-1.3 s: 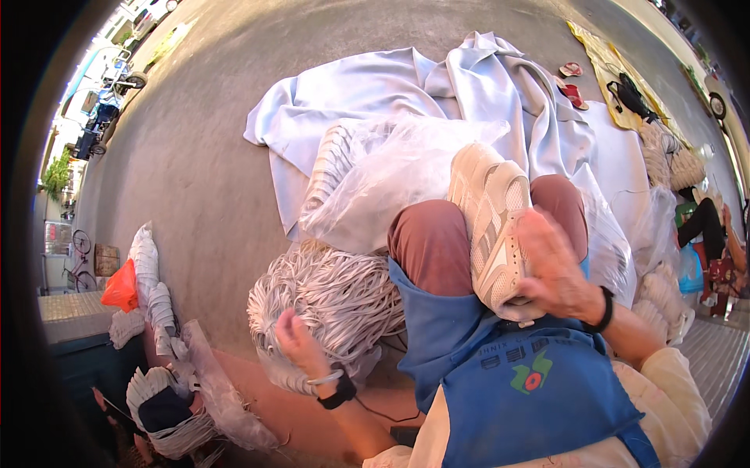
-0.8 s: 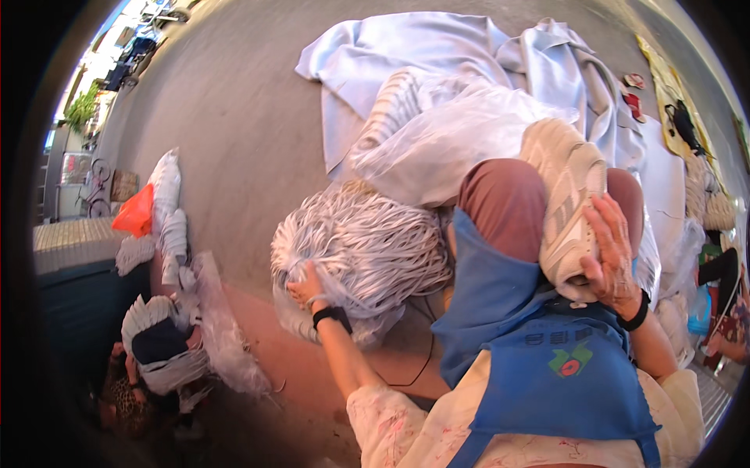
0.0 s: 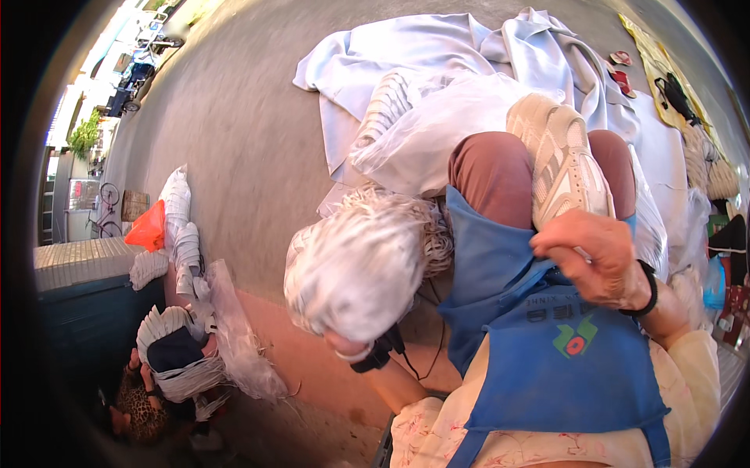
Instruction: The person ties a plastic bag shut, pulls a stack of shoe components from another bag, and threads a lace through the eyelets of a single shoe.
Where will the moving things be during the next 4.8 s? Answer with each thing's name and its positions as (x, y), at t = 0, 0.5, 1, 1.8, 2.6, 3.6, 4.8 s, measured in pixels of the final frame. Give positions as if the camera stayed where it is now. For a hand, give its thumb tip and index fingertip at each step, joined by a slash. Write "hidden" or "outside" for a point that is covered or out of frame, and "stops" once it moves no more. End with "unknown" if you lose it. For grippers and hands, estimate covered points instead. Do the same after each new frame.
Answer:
bundle of white shoelaces: (357, 263) (463, 270) (483, 245) (363, 252) (397, 250) stops
single flat white shoelace: hidden (505, 252) (571, 208) (545, 208) (636, 161) (555, 150) (628, 214)
white and beige sneaker upper: (562, 170) (562, 170) (562, 170) (562, 170) (562, 170) (575, 183) (562, 183)
left hand: (336, 309)/(327, 275) (471, 349)/(466, 266) (524, 293)/(498, 235) (317, 285)/(314, 281) (589, 254)/(597, 202) (551, 186)/(541, 179) (649, 325)/(646, 320)
right hand: (556, 257)/(545, 225) (519, 265)/(512, 244) (586, 196)/(574, 201) (707, 162)/(708, 171) (696, 237)/(676, 237) (594, 230)/(599, 187) (684, 156)/(665, 141)

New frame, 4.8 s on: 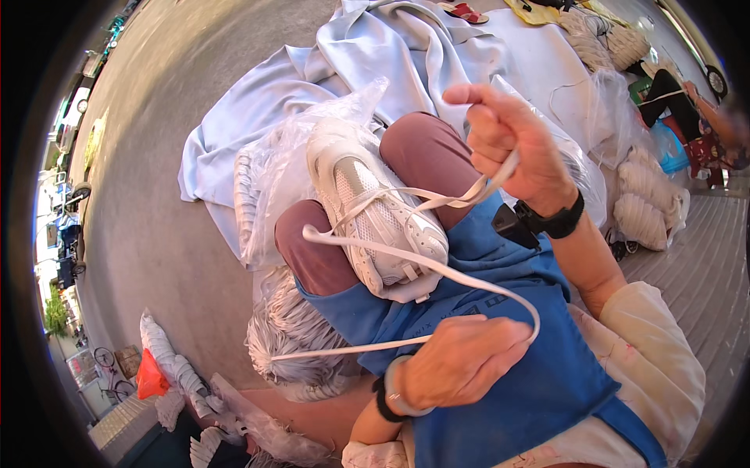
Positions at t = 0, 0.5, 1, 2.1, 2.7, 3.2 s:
single flat white shoelace: (404, 254) (412, 266) (393, 271) (405, 283) (415, 256) (419, 248)
left hand: (513, 350)/(513, 341) (444, 294)/(454, 290) (458, 270)/(463, 263) (265, 403)/(264, 390) (221, 389)/(209, 372) (260, 312)/(260, 292)
right hand: (498, 89)/(452, 95) (478, 166)/(459, 149) (463, 247)/(432, 227) (507, 189)/(519, 200) (592, 69)/(567, 61) (447, 185)/(440, 180)

